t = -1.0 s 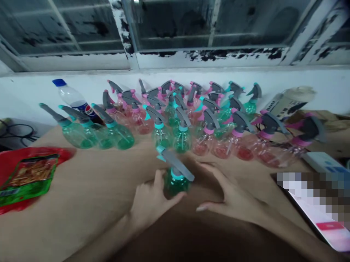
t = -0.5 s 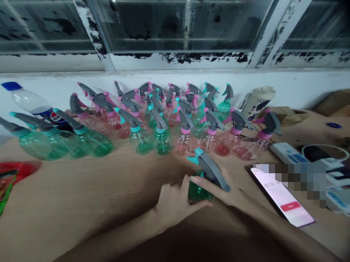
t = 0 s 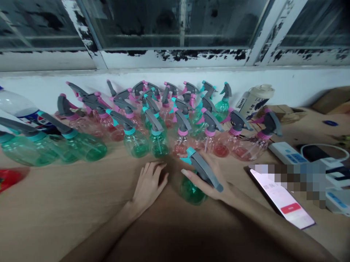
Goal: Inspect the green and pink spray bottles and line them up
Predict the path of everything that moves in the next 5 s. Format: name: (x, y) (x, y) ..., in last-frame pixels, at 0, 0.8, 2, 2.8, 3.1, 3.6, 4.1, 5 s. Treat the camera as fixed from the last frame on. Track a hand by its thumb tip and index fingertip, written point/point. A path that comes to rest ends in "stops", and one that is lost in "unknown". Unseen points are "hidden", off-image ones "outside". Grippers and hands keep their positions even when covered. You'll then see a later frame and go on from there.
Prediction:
right hand: (186, 172)/(195, 171) (189, 174)/(190, 170) (190, 175)/(185, 157) (190, 173)/(189, 164) (190, 173)/(190, 170) (192, 174)/(185, 161) (193, 169)/(188, 164) (191, 170)/(191, 157)

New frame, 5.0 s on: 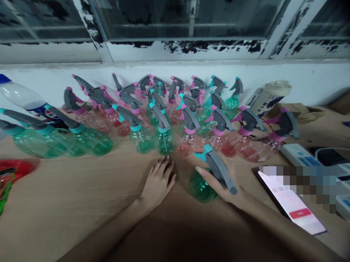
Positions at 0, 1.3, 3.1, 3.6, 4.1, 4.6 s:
green spray bottle: (205, 180) (194, 193) (111, 138) (114, 136) stops
green spray bottle: (141, 136) (141, 136) (141, 136) (139, 136) (164, 158) (201, 192)
left hand: (174, 174)/(174, 163) (178, 192)/(178, 173) (121, 147)/(108, 137) (145, 140)/(126, 134) unknown
right hand: (200, 170)/(199, 156) (181, 191)/(183, 168) (192, 209)/(187, 201) (191, 204)/(186, 197) (187, 209)/(184, 183) (195, 197)/(201, 164)

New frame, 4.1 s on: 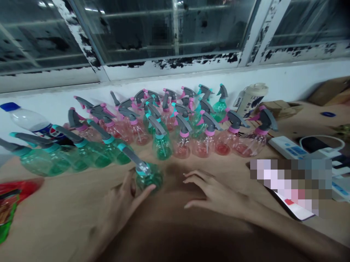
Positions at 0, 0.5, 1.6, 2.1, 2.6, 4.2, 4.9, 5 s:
green spray bottle: (164, 162) (201, 189) (201, 179) (202, 179) (204, 169) (206, 174) stops
right hand: (189, 207)/(184, 183) (194, 192)/(196, 162) (196, 170)/(195, 169) (197, 168)/(192, 165) (203, 157)/(201, 156) (201, 166)/(198, 163) (199, 165)/(191, 154) (199, 165)/(190, 154)

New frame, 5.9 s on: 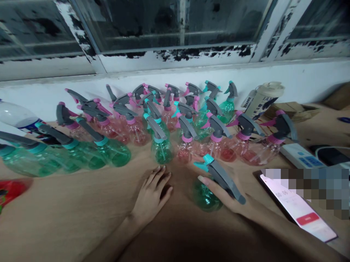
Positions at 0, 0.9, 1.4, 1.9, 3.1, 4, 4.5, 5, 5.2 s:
green spray bottle: (211, 189) (210, 188) (211, 188) (211, 188) (203, 198) (130, 176) (134, 152) (137, 148) (138, 147)
green spray bottle: (161, 147) (161, 147) (161, 147) (161, 147) (161, 147) (161, 147) (160, 148) (160, 156) (166, 169)
left hand: (170, 188)/(171, 175) (170, 188)/(171, 175) (170, 188)/(171, 175) (170, 187)/(171, 174) (187, 217)/(182, 187) (132, 187)/(119, 169) (138, 160)/(122, 146) (142, 154)/(122, 140) (141, 157)/(119, 143)

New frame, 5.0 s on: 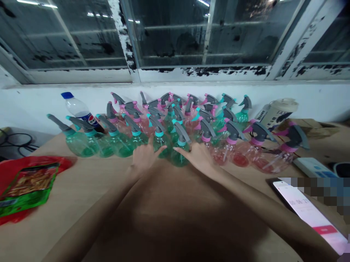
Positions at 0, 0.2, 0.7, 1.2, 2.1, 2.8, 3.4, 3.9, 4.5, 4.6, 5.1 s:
green spray bottle: (180, 150) (186, 161) (208, 183) (221, 192) (225, 179) (216, 171) (216, 170) (221, 176) stops
left hand: (165, 146)/(150, 133) (164, 148)/(148, 135) (203, 202)/(195, 172) (224, 220)/(212, 183) (187, 177)/(185, 163) stops
right hand: (177, 148)/(185, 143) (182, 161)/(192, 153) (210, 189)/(216, 176) (221, 194)/(221, 166) (221, 164)/(215, 157) (212, 160)/(208, 152) (213, 159)/(208, 154) (218, 162)/(214, 162) (213, 162)/(206, 154) (214, 161)/(207, 156) (216, 160)/(214, 160)

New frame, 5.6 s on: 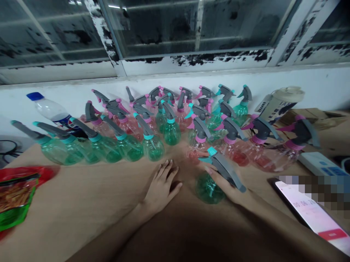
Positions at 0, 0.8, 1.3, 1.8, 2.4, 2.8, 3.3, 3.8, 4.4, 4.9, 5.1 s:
green spray bottle: (212, 183) (215, 187) (213, 187) (212, 188) (211, 186) (212, 185) (211, 187) (212, 200) (210, 203) (213, 202) (206, 198)
right hand: (207, 168)/(203, 166) (210, 170)/(212, 175) (208, 173)/(200, 165) (208, 174)/(201, 169) (205, 172)/(199, 165) (204, 173)/(203, 171) (203, 175)/(198, 167) (202, 185)/(203, 187) (209, 226)/(211, 157) (226, 212)/(223, 193) (218, 206)/(219, 196)

